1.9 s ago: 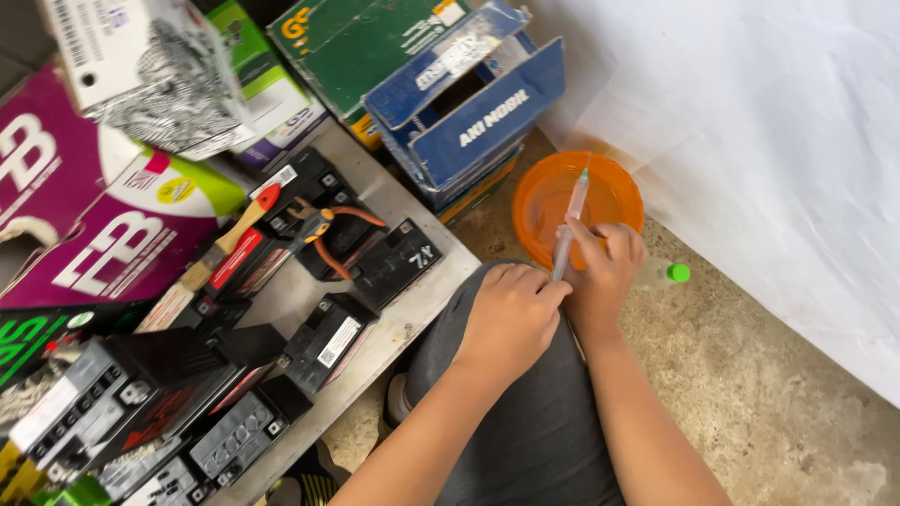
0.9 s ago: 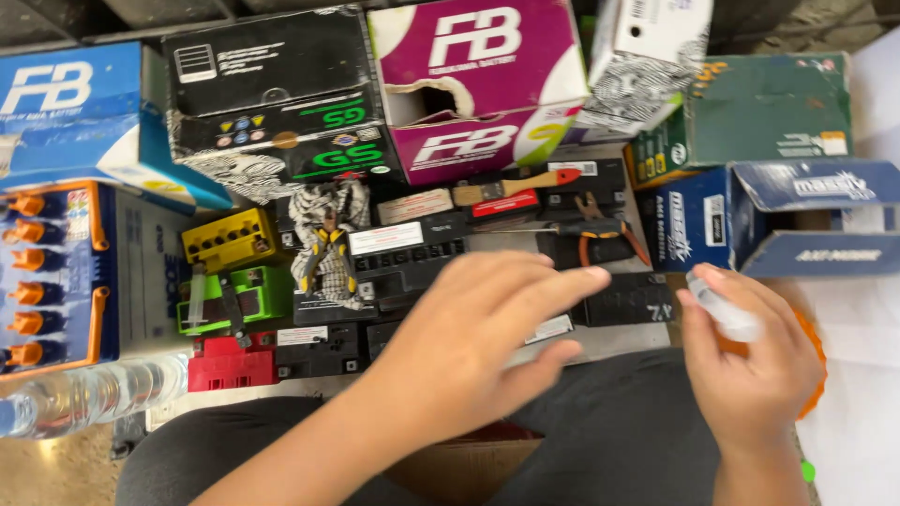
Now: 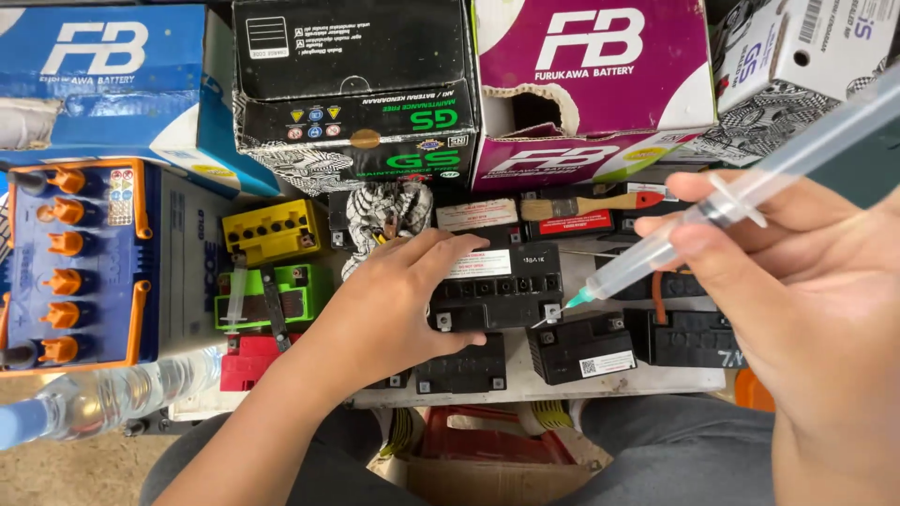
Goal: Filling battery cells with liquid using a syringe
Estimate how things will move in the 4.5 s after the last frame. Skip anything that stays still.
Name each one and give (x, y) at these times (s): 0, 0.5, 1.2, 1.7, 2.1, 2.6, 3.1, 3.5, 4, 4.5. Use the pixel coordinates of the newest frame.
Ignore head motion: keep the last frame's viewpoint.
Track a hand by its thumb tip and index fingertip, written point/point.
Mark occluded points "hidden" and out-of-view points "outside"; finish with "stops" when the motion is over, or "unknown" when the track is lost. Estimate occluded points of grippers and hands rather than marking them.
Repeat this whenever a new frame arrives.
clear plastic syringe with green needle hub: (724, 208) (724, 195) (689, 174) (676, 184) (665, 191) (665, 217) (644, 235) (639, 228) stops
right hand: (684, 225)/(694, 198) (686, 210)/(687, 181) (659, 186)/(662, 170) (650, 197)/(651, 177) (650, 197)/(640, 179) (630, 229)/(647, 206) (599, 249)/(624, 247) (593, 244)/(610, 203) (595, 243)/(612, 206) (596, 244)/(615, 197)

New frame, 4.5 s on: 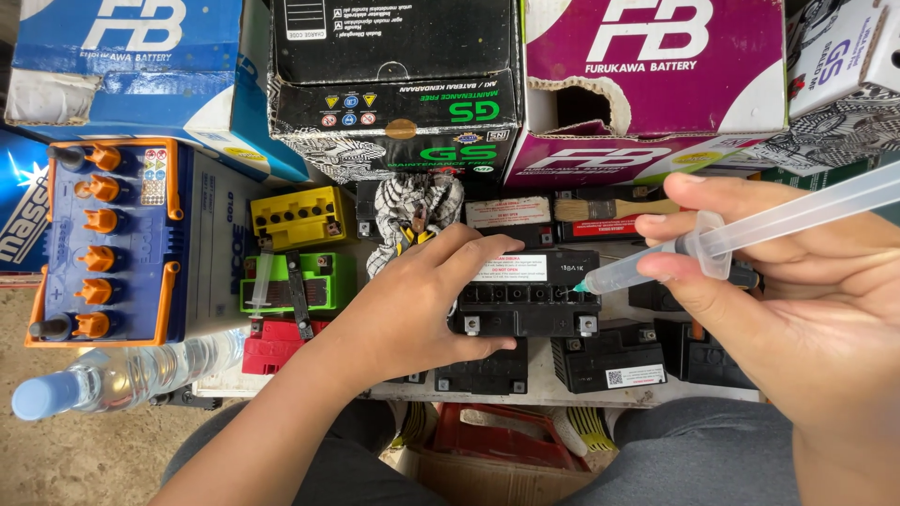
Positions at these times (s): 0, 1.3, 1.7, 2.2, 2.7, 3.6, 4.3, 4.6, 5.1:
clear plastic syringe with green needle hub: (699, 247) (693, 255) (690, 258) stops
right hand: (653, 261)/(679, 211) (656, 268)/(681, 261) (654, 279)/(683, 244) (654, 282)/(686, 221) (648, 277)/(681, 215) (644, 278)/(677, 225) stops

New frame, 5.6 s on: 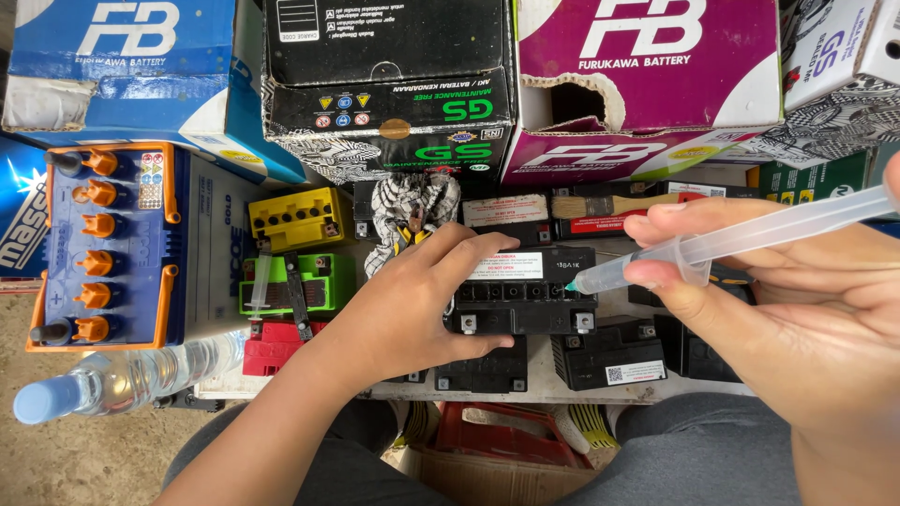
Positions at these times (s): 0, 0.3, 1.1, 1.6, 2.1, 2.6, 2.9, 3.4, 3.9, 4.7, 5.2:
right hand: (641, 270)/(667, 219) (641, 267)/(664, 230) (643, 267)/(665, 228) (641, 270)/(672, 232) (640, 269)/(680, 218) (645, 268)/(835, 129) (642, 272)/(802, 149) (645, 270)/(789, 159) (649, 275)/(797, 162) (658, 273)/(811, 162) (658, 278)/(808, 175)

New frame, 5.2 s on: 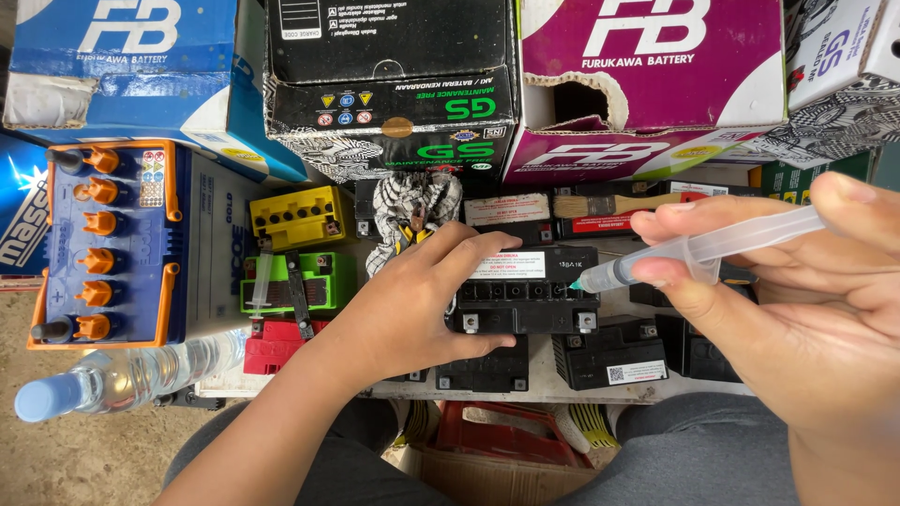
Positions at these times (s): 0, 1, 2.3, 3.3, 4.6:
right hand: (661, 277)/(813, 174) (664, 278)/(805, 182) (663, 276)/(797, 194) (664, 278)/(792, 204) (660, 264)/(776, 194)

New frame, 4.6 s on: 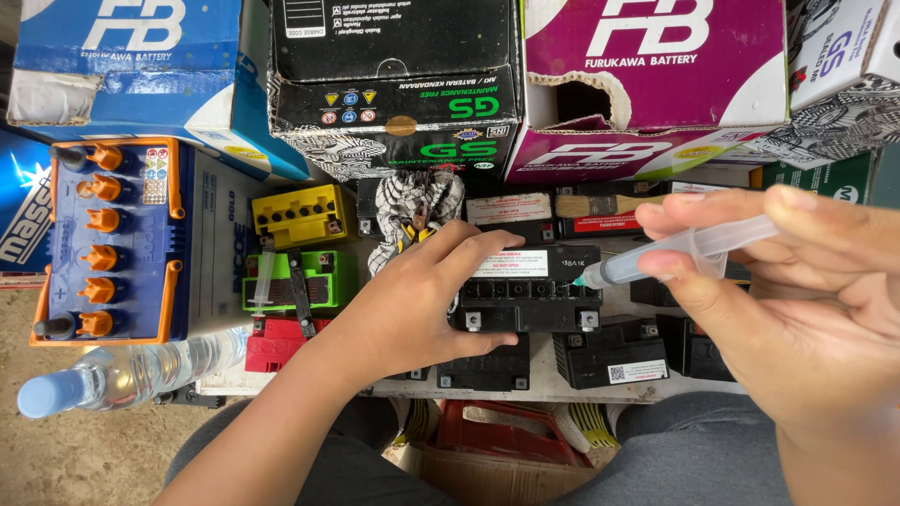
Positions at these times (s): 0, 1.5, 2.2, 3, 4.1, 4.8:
clear plastic syringe with green needle hub: (682, 250) (731, 242) (754, 228) (714, 243) (696, 248) (688, 247)
right hand: (663, 261)/(780, 191) (724, 238)/(876, 157) (762, 206)/(782, 169) (699, 253)/(819, 177) (707, 242)/(796, 199) (694, 234)/(769, 190)

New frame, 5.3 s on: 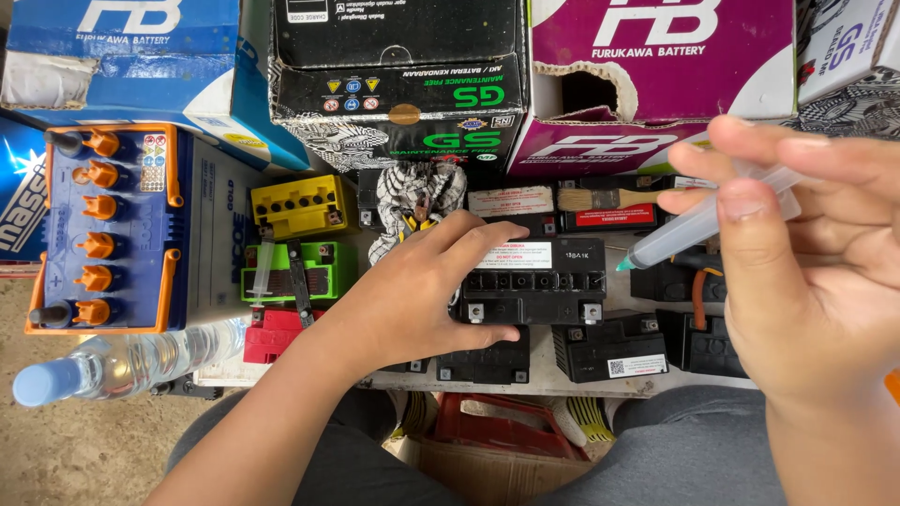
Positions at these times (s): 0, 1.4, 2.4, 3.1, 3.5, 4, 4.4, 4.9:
clear plastic syringe with green needle hub: (707, 219) (669, 171) (640, 156) (634, 147) (634, 143) (633, 143) (636, 142) (643, 139)
left hand: (513, 336)/(520, 232) (606, 219)/(636, 192) (611, 214)/(650, 194) (611, 214)/(647, 177) stops
right hand: (746, 180)/(792, 150) (736, 99)/(746, 72) (693, 76)/(662, 48) (676, 64)/(695, 10) (667, 61)/outside (666, 59)/(733, 2) (671, 44)/outside (694, 47)/(652, 45)

